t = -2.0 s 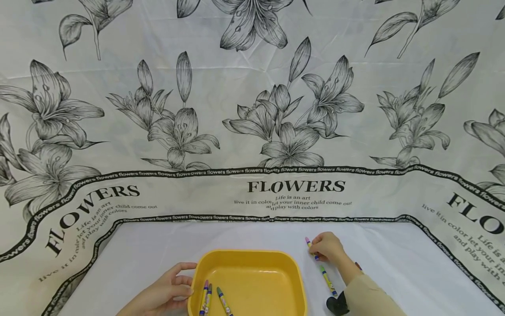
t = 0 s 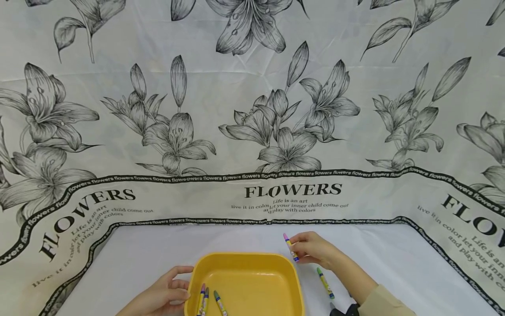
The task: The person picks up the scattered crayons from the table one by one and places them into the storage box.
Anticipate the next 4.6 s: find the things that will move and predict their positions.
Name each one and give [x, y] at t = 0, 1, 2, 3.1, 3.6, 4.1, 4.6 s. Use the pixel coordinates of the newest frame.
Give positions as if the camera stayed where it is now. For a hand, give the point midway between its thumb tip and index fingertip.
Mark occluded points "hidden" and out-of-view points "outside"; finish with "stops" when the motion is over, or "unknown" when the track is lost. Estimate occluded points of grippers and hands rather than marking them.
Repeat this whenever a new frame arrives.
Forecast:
pink crayon: [291, 248] [261, 280] [242, 307] [232, 314] stops
left hand: [202, 280] [206, 290] [205, 290] [205, 288] [205, 290] [206, 294] [206, 294]
right hand: [296, 246] [266, 276] [247, 304] [274, 260] [305, 244] [331, 235] [354, 237]

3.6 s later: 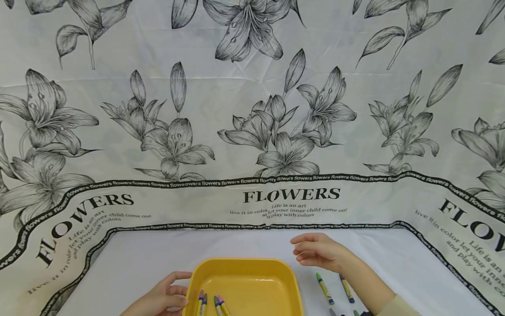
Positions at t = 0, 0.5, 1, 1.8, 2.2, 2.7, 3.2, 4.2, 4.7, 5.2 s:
red crayon: [362, 285] [362, 285] [362, 285] [362, 285] [362, 285] [362, 285] [363, 286] [359, 278] [351, 269] [343, 266]
right hand: [300, 243] [326, 235] [349, 237] [368, 254] [369, 264] [365, 272] [362, 278] [359, 271] [352, 263] [342, 259]

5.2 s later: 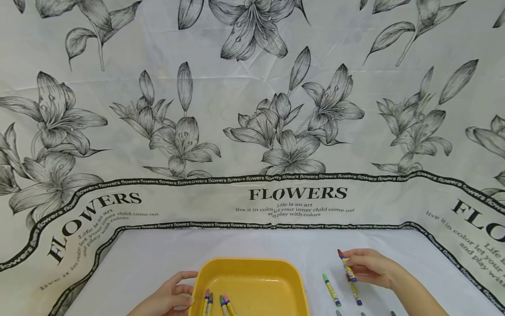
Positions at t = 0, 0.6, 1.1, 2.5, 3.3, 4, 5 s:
red crayon: [347, 265] [336, 264] [331, 266] [286, 270] [267, 280] [251, 300] [236, 306]
right hand: [348, 259] [337, 256] [331, 258] [289, 261] [270, 273] [255, 294] [253, 291]

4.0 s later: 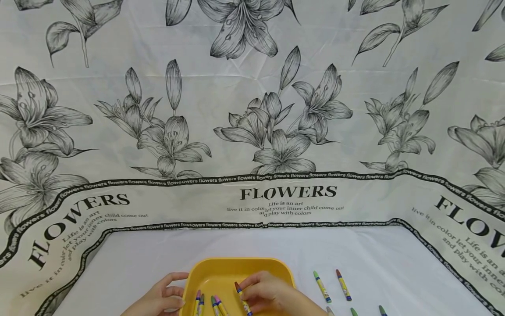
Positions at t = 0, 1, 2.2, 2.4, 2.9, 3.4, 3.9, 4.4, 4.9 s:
red crayon: [243, 299] [228, 306] stops
right hand: [246, 294] [245, 291] [298, 253] [304, 252] [311, 253] [330, 260] [343, 264] [351, 272] [347, 279]

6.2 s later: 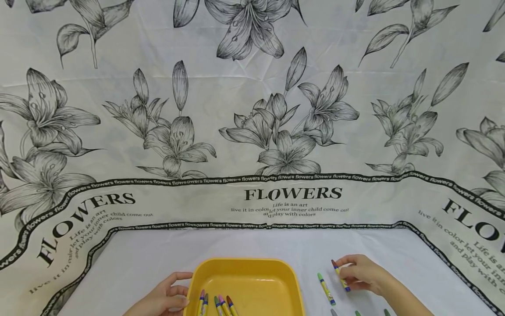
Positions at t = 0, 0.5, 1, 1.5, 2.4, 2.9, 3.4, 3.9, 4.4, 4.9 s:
brown crayon: [340, 275] [330, 269] [311, 268] [289, 268] [262, 281] [251, 294] [247, 300] [247, 300] [236, 306] [236, 306]
right hand: [344, 270] [333, 263] [313, 261] [291, 261] [265, 274] [255, 288] [251, 296] [251, 297] [252, 295] [258, 284]

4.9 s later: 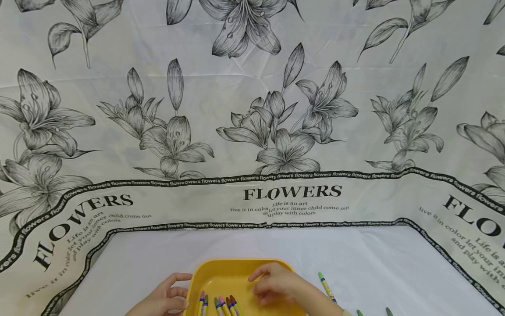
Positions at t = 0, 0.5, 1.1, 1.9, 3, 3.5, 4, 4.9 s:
right hand: [258, 285] [268, 273] [289, 265] [306, 263] [329, 271] [334, 276] [333, 282] [333, 280]

